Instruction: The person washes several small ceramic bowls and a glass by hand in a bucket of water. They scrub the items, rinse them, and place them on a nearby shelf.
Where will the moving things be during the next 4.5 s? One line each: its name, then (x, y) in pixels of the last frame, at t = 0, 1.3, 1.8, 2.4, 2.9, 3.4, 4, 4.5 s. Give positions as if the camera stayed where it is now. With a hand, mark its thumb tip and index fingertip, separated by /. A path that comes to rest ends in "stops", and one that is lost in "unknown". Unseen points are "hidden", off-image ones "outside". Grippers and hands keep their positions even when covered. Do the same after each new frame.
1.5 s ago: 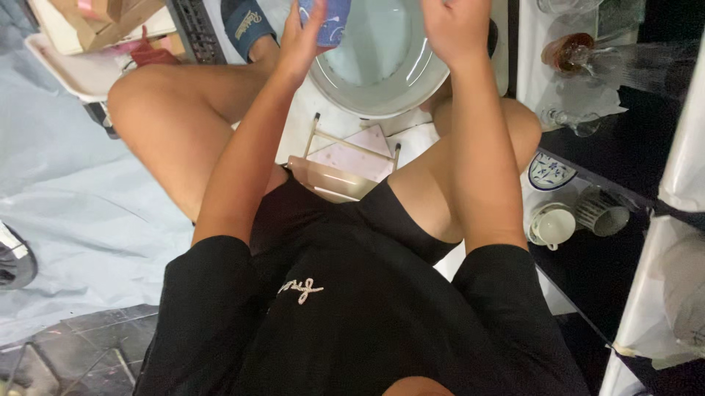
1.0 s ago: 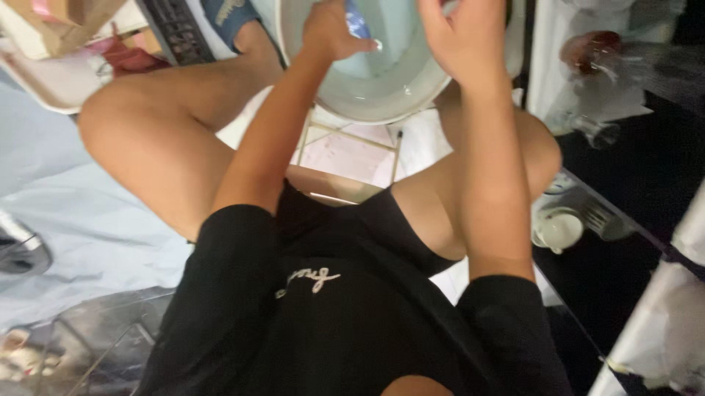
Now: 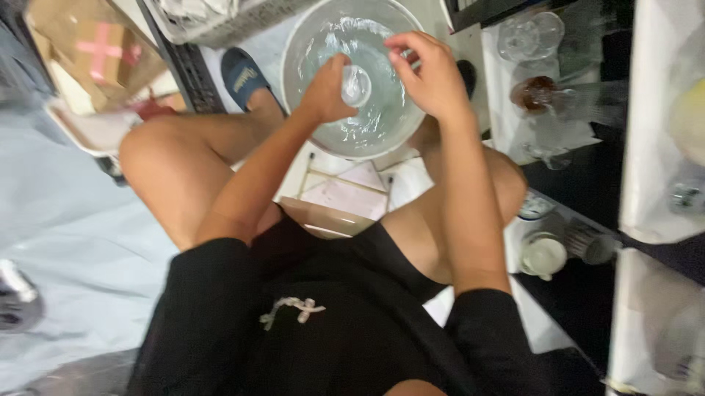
small blue ceramic cup: (352, 85) hidden (337, 100) (319, 97) (329, 99) (343, 74) (335, 77) (337, 74)

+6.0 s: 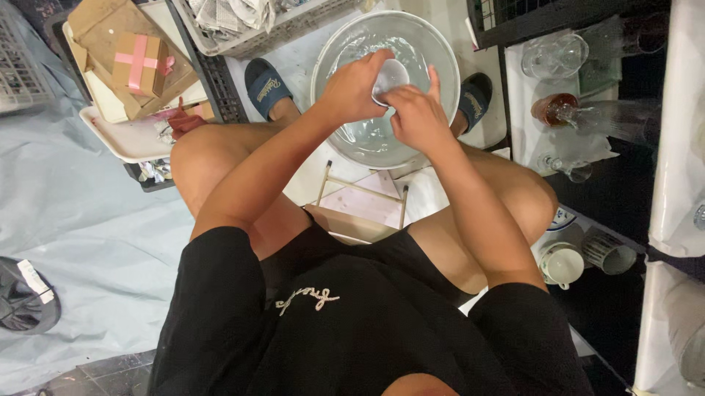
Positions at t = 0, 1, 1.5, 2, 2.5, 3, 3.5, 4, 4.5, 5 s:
small blue ceramic cup: (389, 81) (387, 76) (377, 83) (375, 82) (374, 102) (364, 100) (373, 87) (377, 94) (383, 97) (379, 91)
left hand: (383, 106)/(390, 56) (379, 101)/(390, 53) (367, 104)/(382, 60) (355, 92)/(379, 59) (355, 110)/(378, 80) (376, 114)/(353, 89) (381, 100)/(362, 96) (379, 119)/(376, 80) (373, 119)/(383, 72) (379, 118)/(375, 65)
right hand: (400, 116)/(382, 94) (397, 121)/(373, 89) (415, 106)/(397, 85) (404, 122)/(396, 101) (406, 119)/(400, 98) (399, 115)/(393, 92) (396, 114)/(388, 92) (399, 117)/(390, 94) (402, 92)/(384, 92) (395, 100)/(374, 94)

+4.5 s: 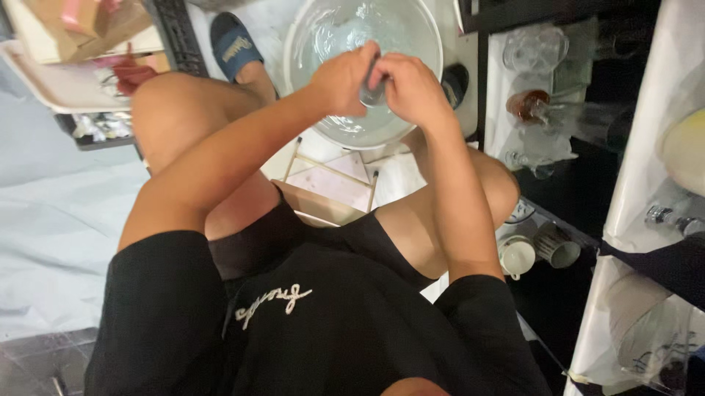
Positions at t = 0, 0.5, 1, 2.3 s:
right hand: (394, 81)/(376, 79) (387, 89)/(364, 80) (385, 108)/(363, 101) (384, 96)/(365, 78)

